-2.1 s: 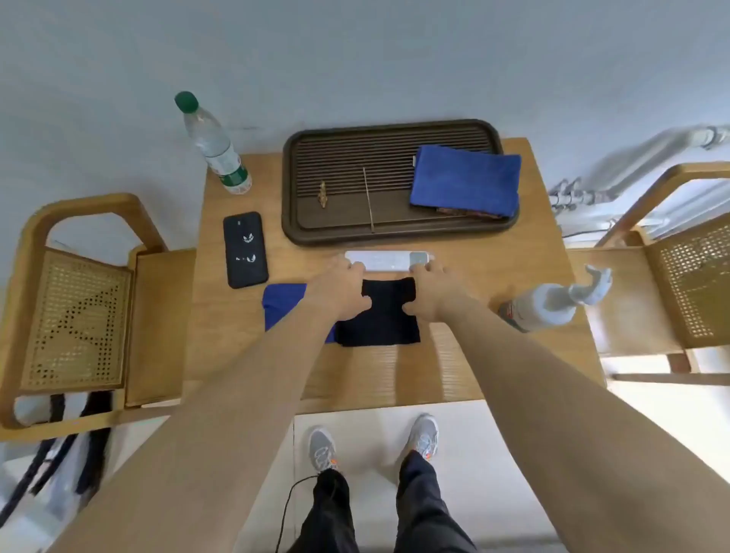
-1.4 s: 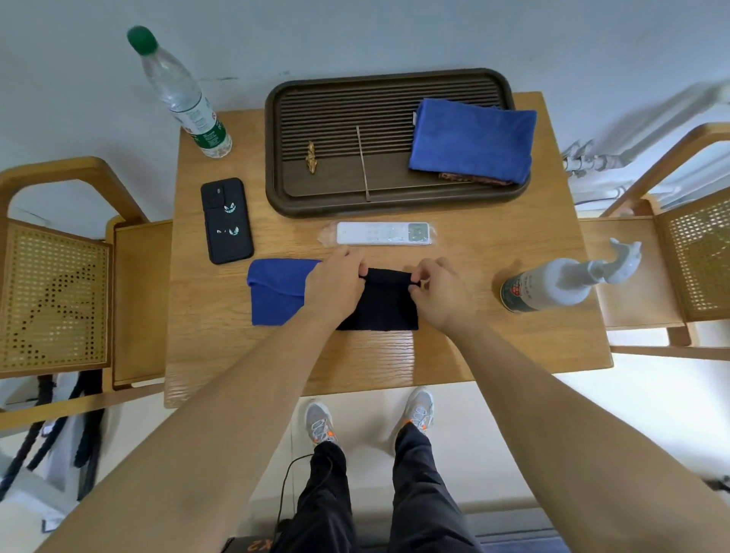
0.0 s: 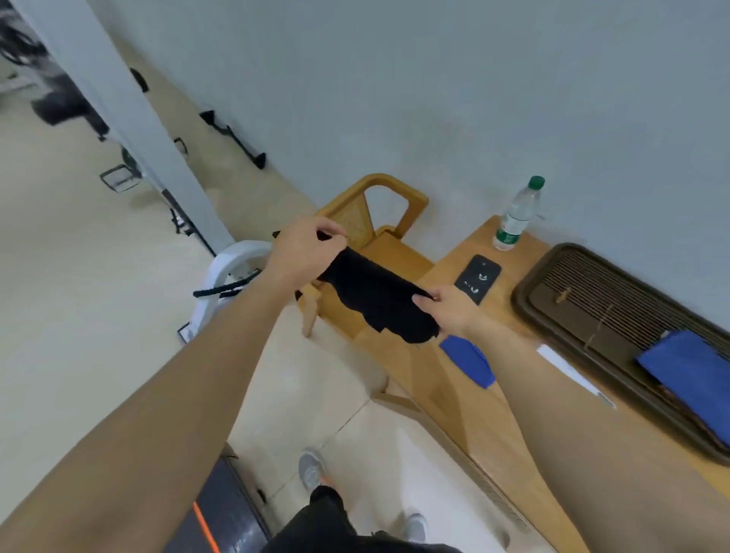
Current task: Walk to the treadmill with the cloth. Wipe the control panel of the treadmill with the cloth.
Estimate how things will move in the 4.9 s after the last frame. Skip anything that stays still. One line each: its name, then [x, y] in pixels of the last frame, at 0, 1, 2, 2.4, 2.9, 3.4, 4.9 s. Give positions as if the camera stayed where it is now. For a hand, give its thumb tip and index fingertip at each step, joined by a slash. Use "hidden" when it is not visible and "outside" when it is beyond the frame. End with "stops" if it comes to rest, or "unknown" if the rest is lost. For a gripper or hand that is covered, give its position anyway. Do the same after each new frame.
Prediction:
black cloth: [374, 293] [5, 322] outside outside hidden hidden hidden
left hand: [343, 236]/[351, 237] outside outside outside unknown
right hand: [415, 297]/[426, 318] outside outside outside unknown

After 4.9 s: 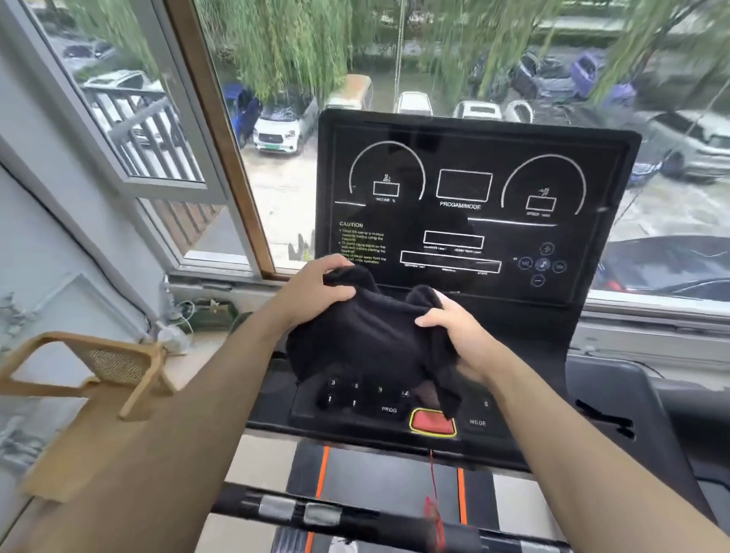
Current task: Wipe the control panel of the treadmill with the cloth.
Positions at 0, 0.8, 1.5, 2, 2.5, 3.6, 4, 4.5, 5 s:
black cloth: [371, 336] [391, 156] [379, 206] [378, 154] [374, 223] [466, 268] [537, 151] [555, 209] [509, 290]
left hand: [351, 288]/[358, 279] [380, 170]/[376, 138] [374, 216]/[366, 176] [374, 163]/[356, 123] [372, 237]/[357, 200] [455, 278]/[461, 236] [521, 165]/[521, 117] [539, 221]/[556, 179] [496, 292]/[519, 261]
right hand: [417, 327]/[405, 310] [403, 171]/[408, 138] [376, 229]/[388, 193] [383, 172]/[393, 130] [377, 247]/[379, 208] [463, 292]/[478, 257] [533, 178]/[561, 133] [545, 228]/[571, 197] [499, 298]/[527, 275]

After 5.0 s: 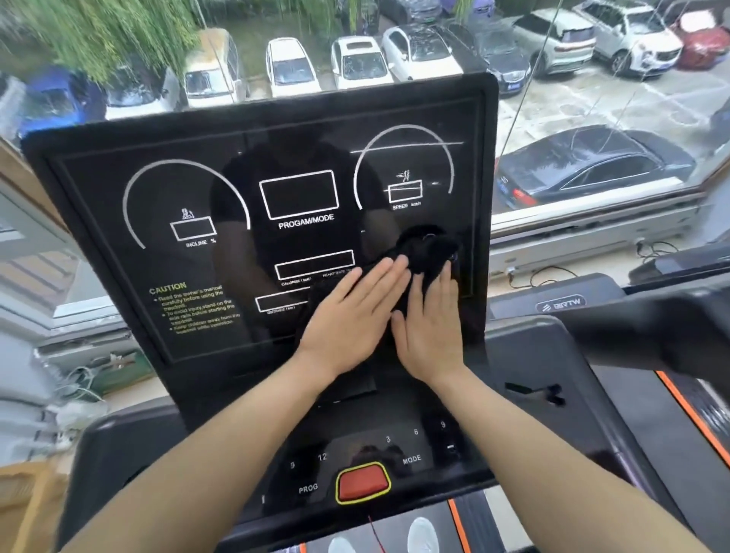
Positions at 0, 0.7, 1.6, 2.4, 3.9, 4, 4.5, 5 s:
black cloth: [404, 299] [441, 239] [346, 364] [345, 368] [254, 356] [297, 347] [485, 315] [481, 425]
left hand: [389, 308]/[402, 267] [426, 253]/[431, 202] [309, 362]/[324, 348] [318, 362]/[327, 352] [254, 378]/[232, 346] [294, 366]/[276, 332] [470, 326]/[473, 287] [451, 395]/[456, 378]
right hand: [397, 309]/[421, 271] [436, 250]/[456, 203] [376, 360]/[373, 338] [367, 360]/[358, 343] [285, 353]/[264, 331] [328, 345]/[306, 320] [493, 336]/[492, 298] [516, 374]/[496, 360]

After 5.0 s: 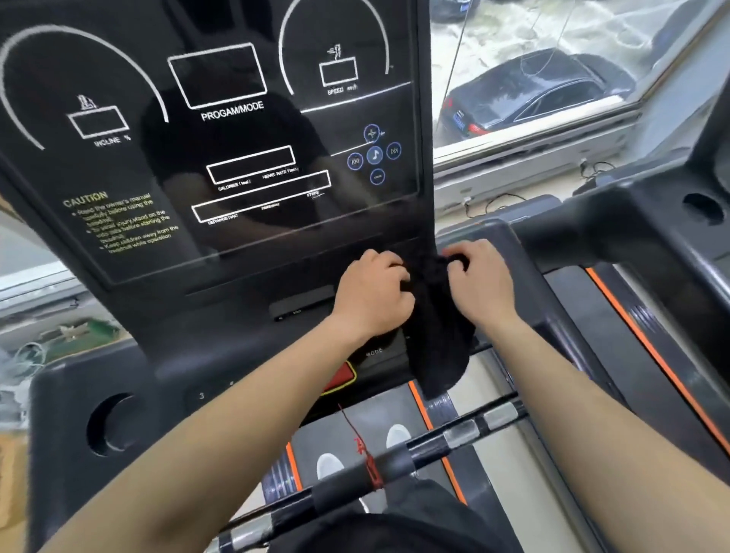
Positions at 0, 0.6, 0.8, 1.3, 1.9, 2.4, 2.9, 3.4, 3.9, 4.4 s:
black cloth: [431, 310] [404, 320] [409, 320] [398, 321] [252, 392] [215, 403] [222, 399] [331, 323] [277, 343] [265, 391]
left hand: [402, 287]/[407, 274] [387, 314]/[390, 281] [388, 317]/[392, 282] [381, 331]/[382, 293] [231, 417]/[237, 375] [186, 418]/[185, 378] [196, 418]/[181, 379] [308, 331]/[310, 292] [254, 361]/[256, 332] [240, 408]/[238, 373]
right hand: [460, 260]/[442, 251] [399, 312]/[405, 273] [402, 311]/[409, 273] [393, 320]/[395, 280] [244, 405]/[249, 354] [200, 407]/[195, 356] [201, 410]/[185, 361] [333, 324]/[319, 277] [286, 346]/[264, 308] [257, 403]/[241, 355]

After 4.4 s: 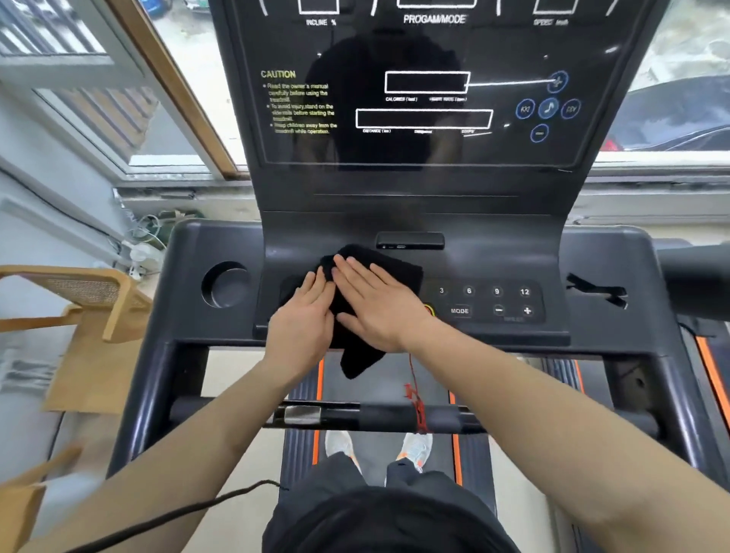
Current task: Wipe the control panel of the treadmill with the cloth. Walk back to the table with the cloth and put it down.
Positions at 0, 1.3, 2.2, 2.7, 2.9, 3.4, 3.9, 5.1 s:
black cloth: [348, 306] [314, 317] [453, 325] [311, 333] [299, 376] [295, 439] outside hidden
left hand: [322, 312]/[329, 282] [272, 336]/[278, 309] [408, 343]/[428, 317] [270, 352]/[273, 340] [276, 341]/[276, 343] [212, 420]/[235, 420] outside unknown
right hand: [341, 312]/[338, 266] [285, 335]/[288, 289] [438, 328]/[454, 294] [292, 349]/[283, 322] [302, 339]/[300, 351] [304, 423]/[311, 429] outside unknown

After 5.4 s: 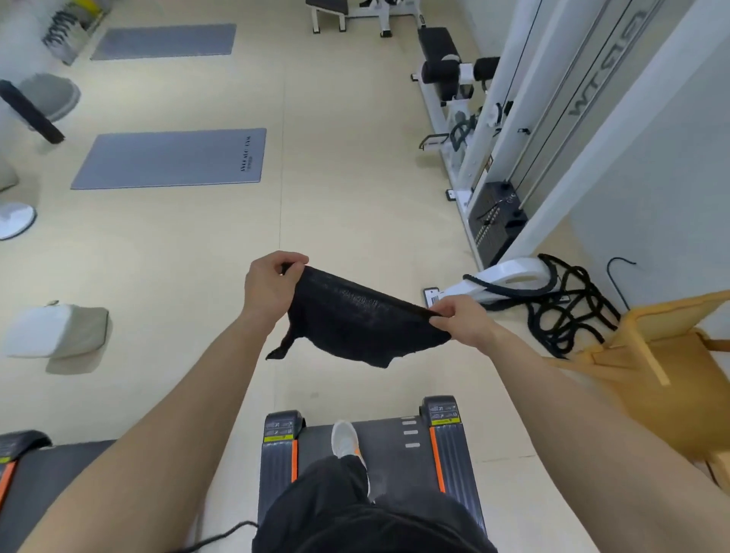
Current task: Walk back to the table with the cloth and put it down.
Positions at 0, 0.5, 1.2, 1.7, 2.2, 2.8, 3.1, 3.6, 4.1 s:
black cloth: [356, 319] [408, 242] [527, 205] [601, 279] [708, 412] outside outside outside outside
left hand: [296, 266]/[308, 261] [401, 217]/[405, 217] [535, 195]/[545, 195] [631, 279]/[646, 286] outside outside outside outside outside
right hand: [435, 320]/[430, 320] [415, 230]/[425, 234] [534, 198]/[530, 199] [633, 297]/[618, 300] [707, 448]/[706, 448] outside outside outside outside

